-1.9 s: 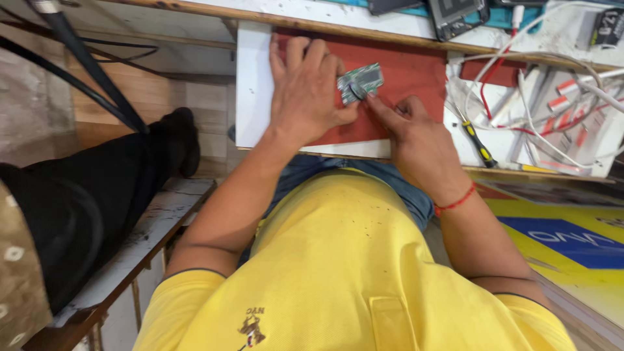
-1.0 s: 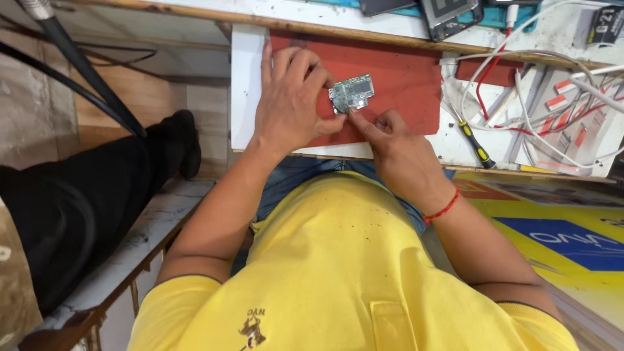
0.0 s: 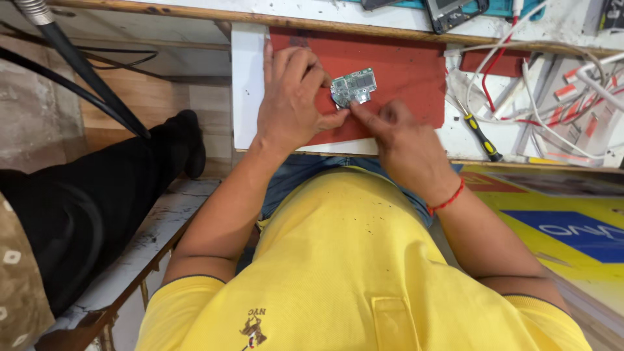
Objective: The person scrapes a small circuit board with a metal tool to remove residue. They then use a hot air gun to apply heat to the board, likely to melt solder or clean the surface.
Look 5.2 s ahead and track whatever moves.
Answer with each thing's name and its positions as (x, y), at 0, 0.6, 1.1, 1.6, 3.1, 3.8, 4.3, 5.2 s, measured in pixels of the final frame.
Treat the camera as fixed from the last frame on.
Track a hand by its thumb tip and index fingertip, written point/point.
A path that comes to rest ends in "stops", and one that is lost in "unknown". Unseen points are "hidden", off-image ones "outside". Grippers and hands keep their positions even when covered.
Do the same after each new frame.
purple and teal toothbrush: (345, 99) (376, 70) (364, 70) (365, 66) (366, 82) (359, 67) (362, 71) (362, 79)
right hand: (380, 130)/(356, 102) (407, 112)/(385, 81) (387, 115)/(372, 84) (390, 110)/(375, 78) (397, 122)/(374, 89) (395, 115)/(372, 82) (392, 117)/(371, 85) (393, 116)/(367, 81)

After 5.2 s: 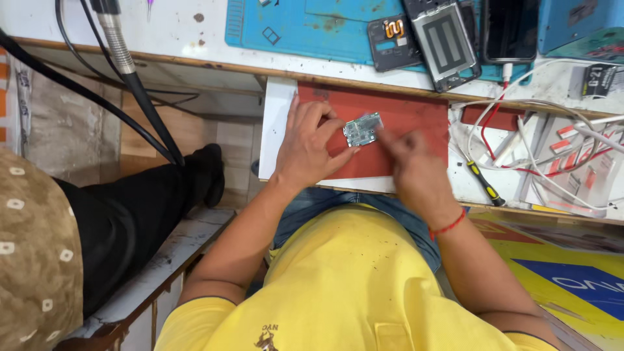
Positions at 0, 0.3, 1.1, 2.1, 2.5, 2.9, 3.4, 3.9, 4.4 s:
purple and teal toothbrush: (372, 124) (373, 118) (365, 146) (368, 131) (383, 108) (382, 116) (380, 109) (371, 106) (379, 125)
right hand: (401, 157)/(377, 126) (400, 157)/(379, 128) (395, 171)/(369, 142) (397, 163)/(372, 134) (406, 148)/(391, 118) (405, 153)/(388, 127) (404, 147)/(389, 121) (402, 152)/(381, 121) (409, 161)/(389, 129)

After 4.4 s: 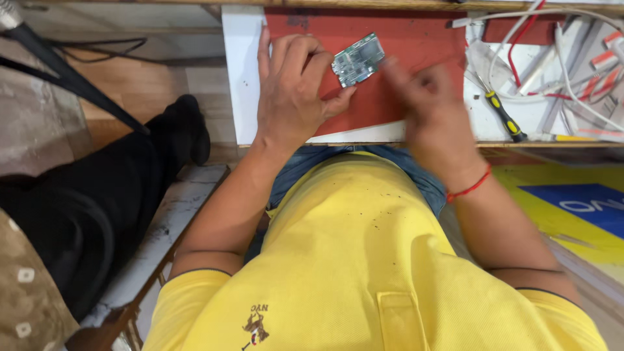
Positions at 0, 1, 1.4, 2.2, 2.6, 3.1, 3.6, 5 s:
small green circuit board: (358, 59) (354, 57) (355, 63) (353, 64) (357, 78) (358, 85) (353, 79) (352, 71)
purple and teal toothbrush: (375, 59) (361, 40) (374, 53) (361, 44) (346, 86) (349, 90) (347, 88) (366, 73)
left hand: (345, 94)/(329, 66) (343, 94)/(330, 64) (345, 91)/(329, 62) (344, 95)/(325, 52) (345, 110)/(328, 77) (347, 109)/(330, 80) (344, 110)/(326, 77) (344, 102)/(326, 71)
right hand: (415, 101)/(388, 62) (402, 98)/(374, 62) (406, 95)/(377, 58) (394, 91)/(371, 49) (392, 123)/(359, 84) (386, 120)/(362, 83) (388, 120)/(358, 85) (395, 102)/(368, 67)

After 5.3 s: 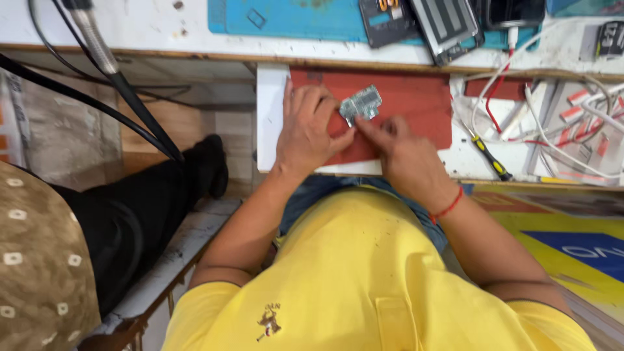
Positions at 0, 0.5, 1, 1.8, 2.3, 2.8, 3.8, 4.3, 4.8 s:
purple and teal toothbrush: (353, 114) (353, 116) (355, 113) (389, 91) (428, 80) (449, 114) stops
black hot air gun with hose: (86, 21) (86, 21) (86, 21) (76, 23) (72, 23) (308, 208) (304, 186) (271, 159) (273, 107)
left hand: (349, 130)/(336, 103) (351, 132)/(337, 102) (350, 132)/(337, 103) (353, 132)/(334, 100) outside (324, 148)/(312, 118) (304, 124)/(308, 107) (314, 131)/(311, 111) (313, 126)/(308, 105)
right hand: (386, 141)/(359, 114) (391, 146)/(361, 119) (391, 142)/(362, 116) (406, 124)/(394, 94) (421, 124)/(431, 97) (388, 150)/(401, 122) (392, 113)/(389, 87) (369, 106)/(363, 81) (369, 103)/(360, 77)

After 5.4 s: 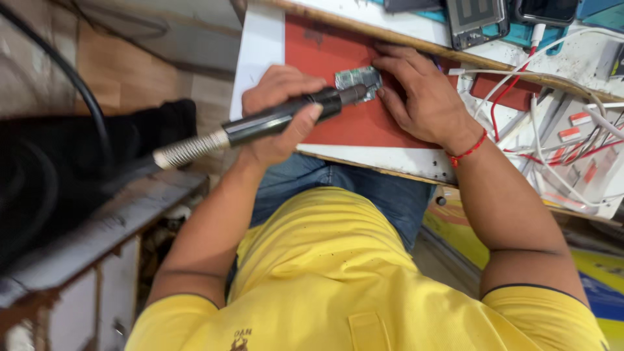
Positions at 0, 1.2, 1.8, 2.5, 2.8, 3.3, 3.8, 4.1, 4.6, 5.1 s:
black hot air gun with hose: (278, 117) (259, 114) (252, 104) (265, 107) (268, 110) (272, 120) (259, 119) (259, 109) (271, 120) (275, 128)
left hand: (310, 100)/(310, 79) (305, 102)/(305, 77) (296, 97)/(297, 75) (310, 105)/(314, 83) (310, 96)/(311, 73) (305, 106)/(305, 85) (303, 106)/(301, 80) (304, 98)/(300, 76) (313, 109)/(309, 85) (316, 115)/(312, 89)
right hand: (375, 89)/(370, 55) (374, 88)/(368, 57) (378, 86)/(371, 57) (387, 91)/(380, 57) (389, 87)/(381, 54) (381, 92)/(375, 62) (379, 87)/(372, 56) (380, 89)/(374, 60) stops

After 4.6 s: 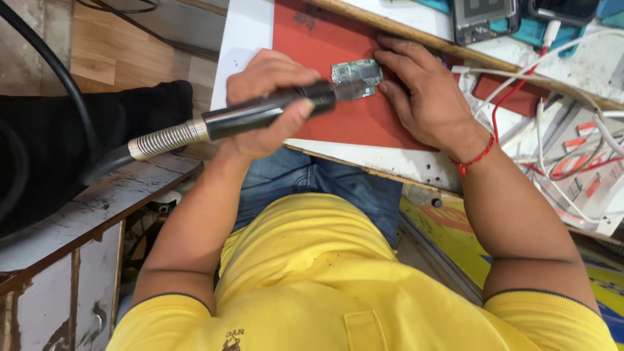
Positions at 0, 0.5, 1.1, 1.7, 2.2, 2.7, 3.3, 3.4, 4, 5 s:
left hand: (308, 101)/(305, 76) (311, 107)/(308, 80) (303, 98)/(300, 70) (309, 115)/(309, 87) (306, 110)/(307, 84) (304, 107)/(302, 75) (300, 100)/(300, 72) (303, 99)/(300, 72) (303, 100)/(305, 73) (306, 105)/(305, 80)

